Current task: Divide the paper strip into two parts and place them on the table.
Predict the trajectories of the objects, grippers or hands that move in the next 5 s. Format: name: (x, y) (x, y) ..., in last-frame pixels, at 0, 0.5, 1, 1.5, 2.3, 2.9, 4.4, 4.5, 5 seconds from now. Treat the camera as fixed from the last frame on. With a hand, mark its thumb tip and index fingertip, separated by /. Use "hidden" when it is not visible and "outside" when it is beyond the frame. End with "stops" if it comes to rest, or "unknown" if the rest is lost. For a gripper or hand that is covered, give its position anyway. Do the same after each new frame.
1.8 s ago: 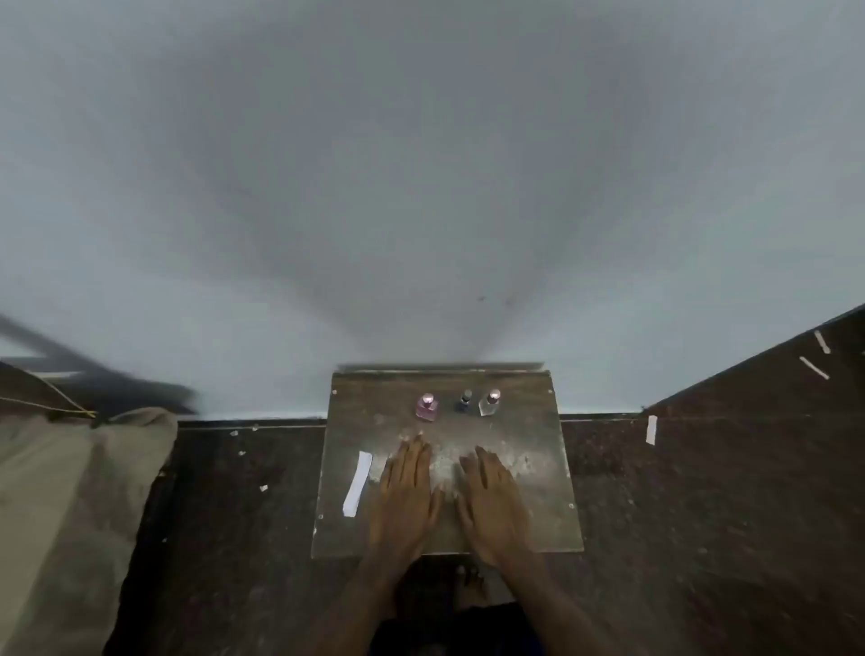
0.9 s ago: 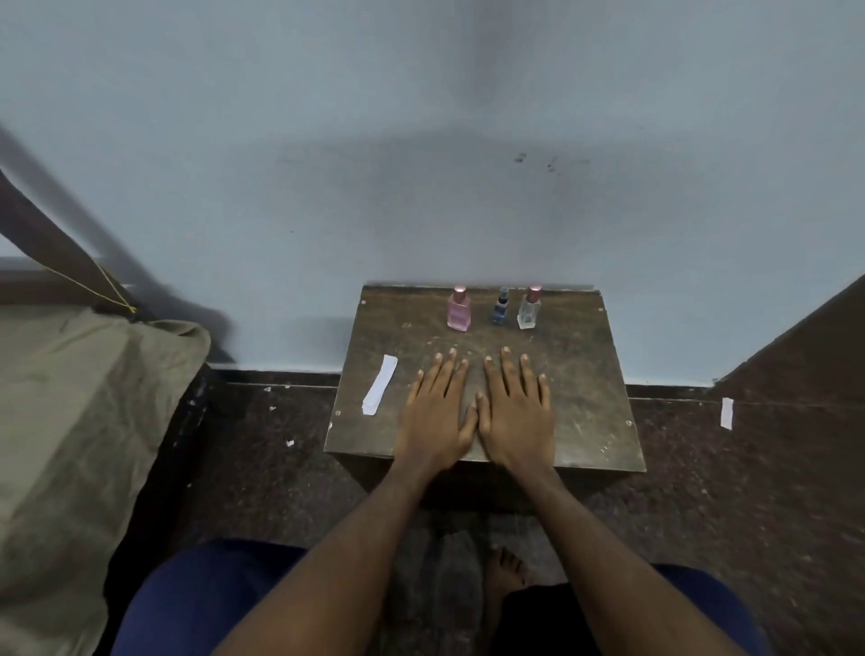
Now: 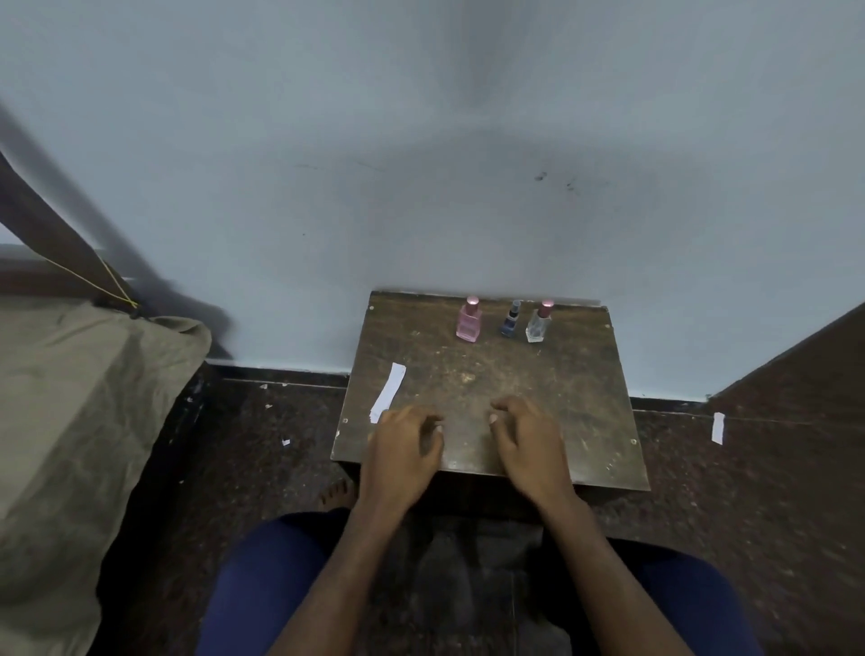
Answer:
stack of white paper strips: (388, 392) (391, 386) (397, 396) (412, 386) (430, 385) (436, 391) (405, 370) (406, 390) (394, 407)
single white paper strip: hidden hidden hidden hidden hidden (442, 404) (503, 382) (489, 384) (474, 390)
left hand: (438, 429)/(441, 416) (407, 387)/(388, 377) (402, 382)/(393, 390) (410, 371)/(415, 374) (427, 375)/(427, 374) (432, 384)/(436, 384) (408, 353)/(410, 355) (409, 368)/(412, 363) (400, 378)/(392, 379)
right hand: (494, 418)/(491, 407) (434, 401)/(438, 407) (420, 409)/(420, 411) (424, 400)/(421, 403) (429, 405)/(438, 404) (451, 380)/(448, 369) (502, 360)/(502, 370) (485, 370)/(483, 366) (469, 370)/(467, 377)

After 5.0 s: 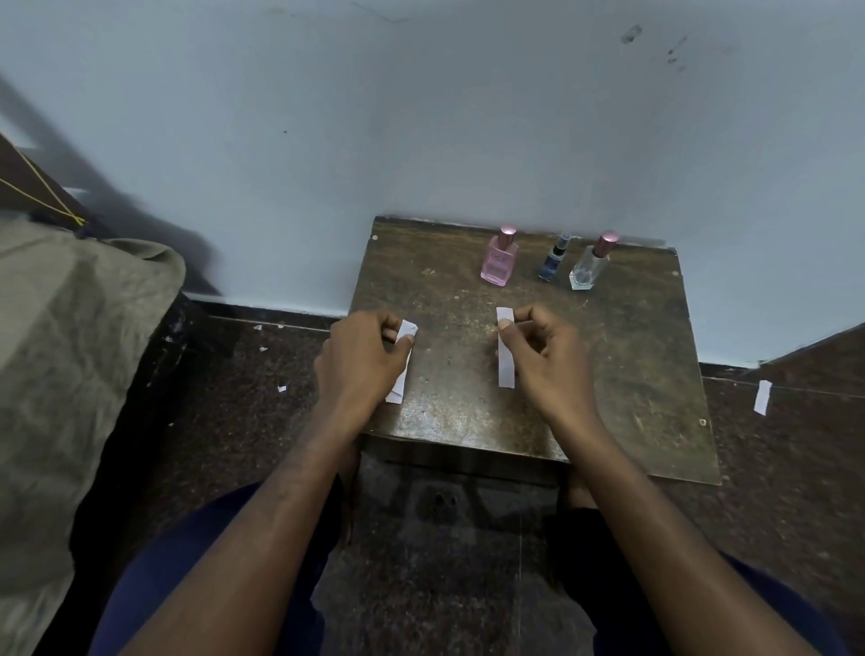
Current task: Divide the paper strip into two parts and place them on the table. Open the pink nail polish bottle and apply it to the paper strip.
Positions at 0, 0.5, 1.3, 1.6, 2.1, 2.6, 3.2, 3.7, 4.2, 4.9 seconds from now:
single white paper strip: (506, 348) (490, 359) (504, 377) stops
pink glass bottle: (499, 262) (499, 262) (499, 262) (499, 262) (499, 262) (499, 262) (491, 268) (512, 295) (503, 369) (487, 314)
metallic pink bottle cap: (507, 237) (507, 237) (507, 237) (507, 237) (507, 237) (507, 237) (496, 246) (523, 271) (528, 329) (630, 283)
left hand: (410, 328)/(399, 328) (466, 328)/(467, 324) (484, 374)/(474, 358) (505, 382)/(500, 334) (482, 320)/(483, 288) (471, 293)/(462, 269) (483, 274)/(487, 240) (503, 286)/(502, 265) (510, 359)/(501, 335) (478, 308)/(477, 286)
right hand: (503, 321)/(499, 331) (502, 330)/(493, 334) (504, 337)/(511, 340) (528, 304)/(529, 313) (518, 287)/(529, 260) (517, 302)/(530, 268) (498, 272)/(505, 262) (529, 294)/(525, 280) (524, 341)/(526, 319) (619, 281)/(634, 286)

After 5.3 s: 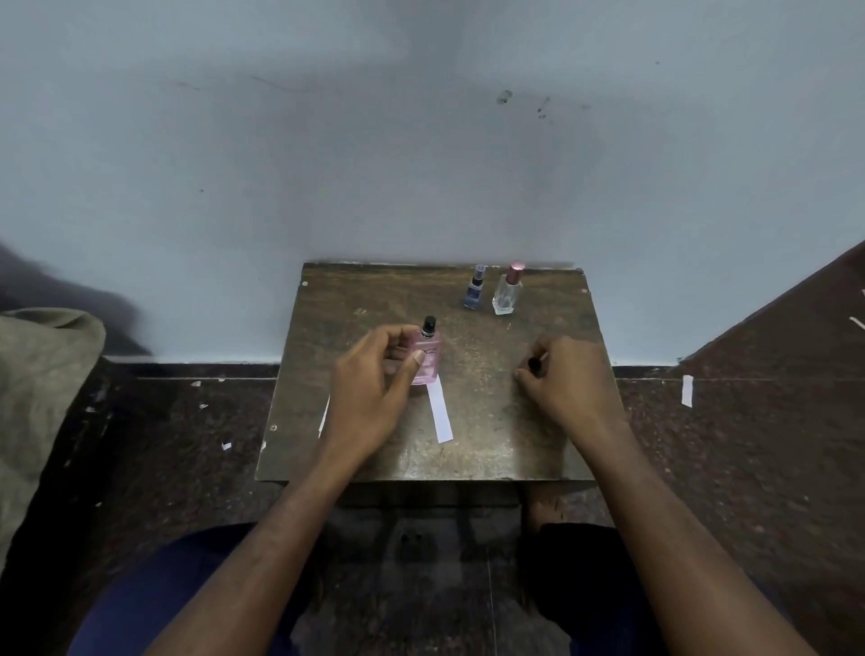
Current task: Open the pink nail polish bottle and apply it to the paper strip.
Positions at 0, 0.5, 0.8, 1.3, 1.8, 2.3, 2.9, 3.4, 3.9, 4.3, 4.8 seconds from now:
single white paper strip: (438, 404) (438, 404) (438, 404) (437, 403) (423, 367) (342, 438) (381, 490) (394, 487) (398, 477) (387, 483) (408, 500)
pink glass bottle: (424, 357) (458, 369) (478, 355) (501, 355) (519, 352) (580, 607) (580, 635) (612, 605) (647, 645) (650, 637) (664, 563)
left hand: (417, 353)/(415, 329) (439, 360)/(445, 339) (410, 346)/(401, 315) (432, 378)/(425, 356) (403, 359)/(406, 346) (299, 477)/(298, 468) (339, 525)/(335, 510) (354, 520)/(350, 502) (362, 512)/(355, 489) (360, 513)/(354, 486) (379, 529)/(377, 501)
right hand: (522, 367)/(531, 364) (453, 339)/(442, 311) (459, 331)/(452, 310) (498, 329)/(498, 295) (503, 336)/(515, 304) (546, 544)/(533, 485) (551, 564)/(518, 509) (590, 535)/(577, 482) (635, 578)/(602, 511) (648, 574)/(613, 498) (667, 513)/(631, 448)

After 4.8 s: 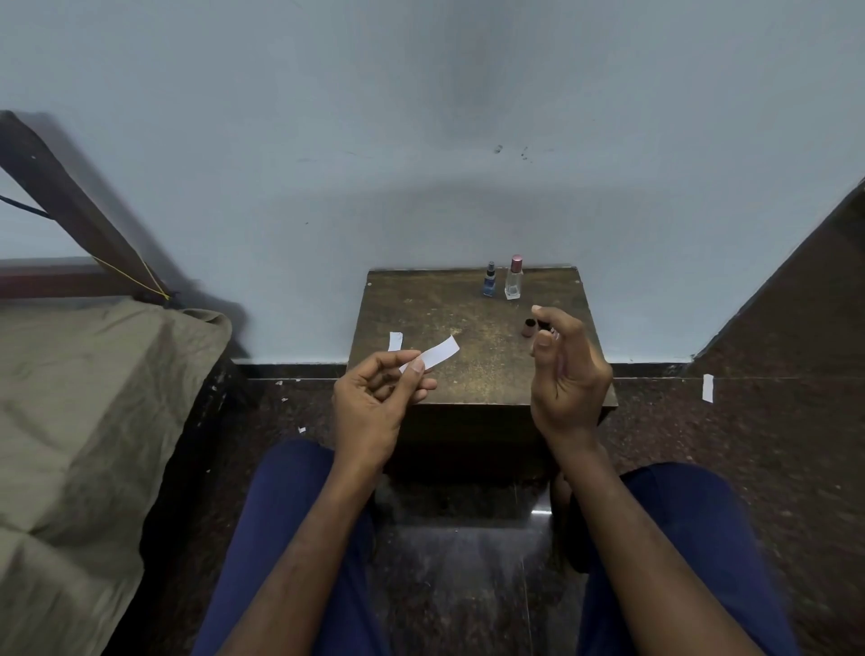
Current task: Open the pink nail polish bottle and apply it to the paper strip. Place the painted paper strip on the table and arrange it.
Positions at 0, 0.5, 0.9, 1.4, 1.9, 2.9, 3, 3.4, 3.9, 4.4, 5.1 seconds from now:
single white paper strip: (434, 356) (434, 359) (430, 363) (415, 330) (408, 297) (406, 321) (407, 323) (404, 333) (415, 375) (395, 425) (456, 398)
pink glass bottle: (556, 354) (552, 350) (561, 345) (528, 339) (486, 314) (435, 296) stops
left hand: (419, 366)/(417, 353) (418, 370)/(417, 356) (406, 369)/(409, 366) (409, 345)/(407, 342) (401, 318)/(405, 317) (398, 328)/(403, 324) (398, 328)/(404, 324) (403, 333)/(399, 323) (426, 374)/(419, 366) (325, 375)/(412, 362) (353, 363)/(453, 352)
right hand: (553, 326)/(544, 308) (549, 322)/(540, 306) (536, 329)/(561, 302) (510, 336)/(534, 323) (470, 314)/(480, 296) (430, 297)/(439, 280) (429, 298)/(439, 281) (457, 290)/(460, 284) (423, 381)/(427, 382) (407, 418)/(394, 412) (476, 370)/(488, 386)

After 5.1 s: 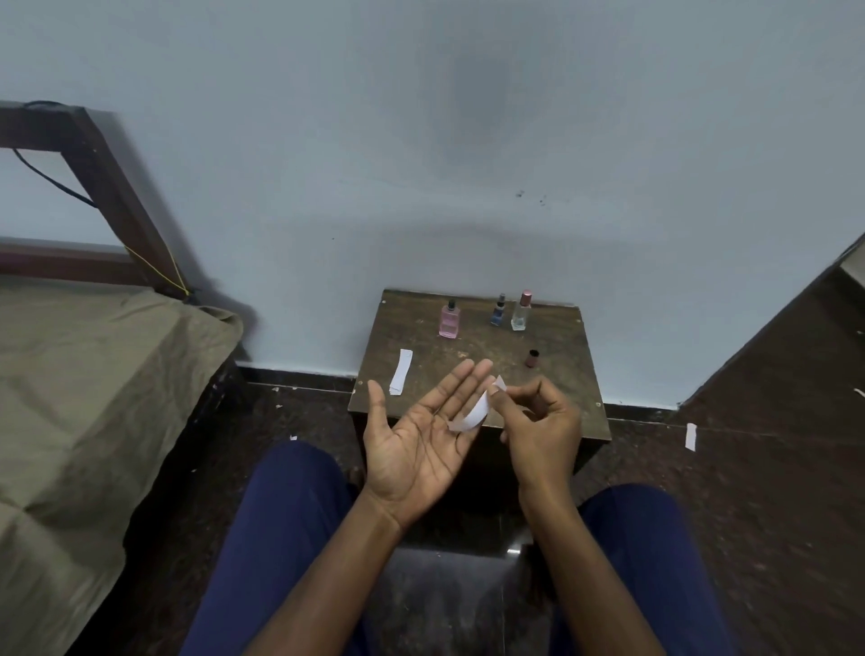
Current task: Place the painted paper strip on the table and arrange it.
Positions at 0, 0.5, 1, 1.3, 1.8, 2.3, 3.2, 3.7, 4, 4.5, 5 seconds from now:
single white paper strip: (477, 411) (503, 396) (405, 456) (432, 448) (458, 424) (487, 395) (500, 372) (478, 373) (449, 411) (487, 390) (507, 381)
left hand: (383, 370)/(471, 371) (397, 373)/(481, 388) (435, 384)/(503, 404) (400, 364)/(491, 366) (391, 366)/(490, 373) (384, 364)/(487, 371) (390, 358)/(478, 362) (486, 436)/(474, 376) (482, 431)/(478, 371) (497, 432)/(475, 360) (496, 427)/(474, 355)
right hand: (494, 388)/(503, 405) (524, 384)/(533, 377) (416, 451)/(424, 449) (453, 417)/(456, 418) (486, 398)/(488, 401) (521, 381)/(523, 393) (529, 366)/(527, 374) (492, 393)/(502, 397) (469, 397)/(473, 418) (516, 388)/(516, 397) (534, 387)/(533, 396)

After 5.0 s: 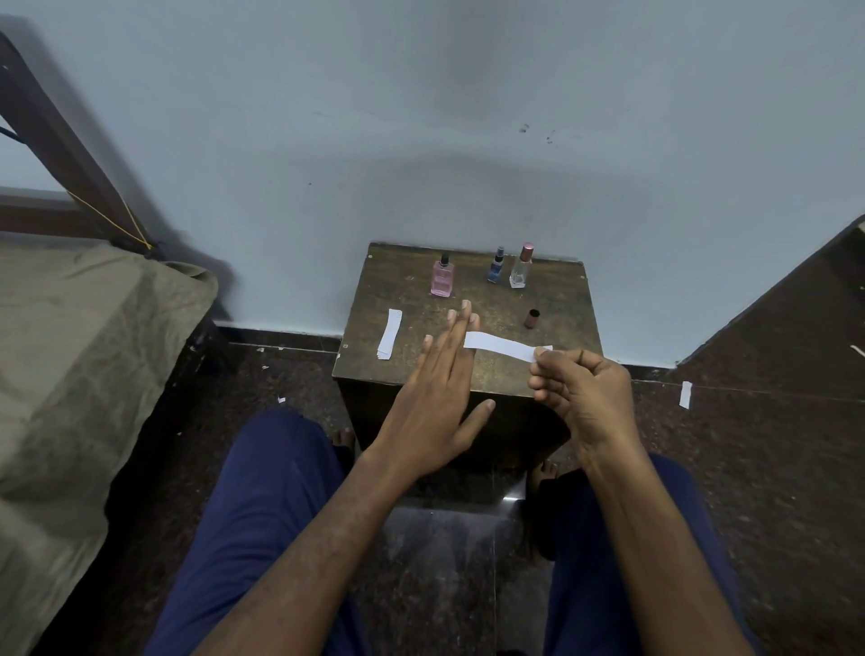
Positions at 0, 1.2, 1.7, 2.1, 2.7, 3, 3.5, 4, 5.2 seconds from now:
single white paper strip: (507, 348) (490, 399) (474, 393) (507, 397) (450, 344) (498, 369) (536, 395) (519, 382) (466, 331)
left hand: (493, 397)/(470, 318) (446, 333)/(451, 321) (486, 394)/(488, 376) (489, 367)/(493, 358) (420, 326)/(417, 314) (490, 362)/(491, 353) (502, 365)/(498, 359) (485, 355)/(479, 343) (462, 346)/(468, 343)
right hand: (537, 354)/(536, 364) (507, 391)/(516, 399) (492, 403)/(486, 395) (579, 315)/(482, 318) (595, 317)/(486, 316) (598, 317)/(496, 310) (563, 326)/(472, 318) (584, 325)/(480, 317) (561, 323)/(472, 327)

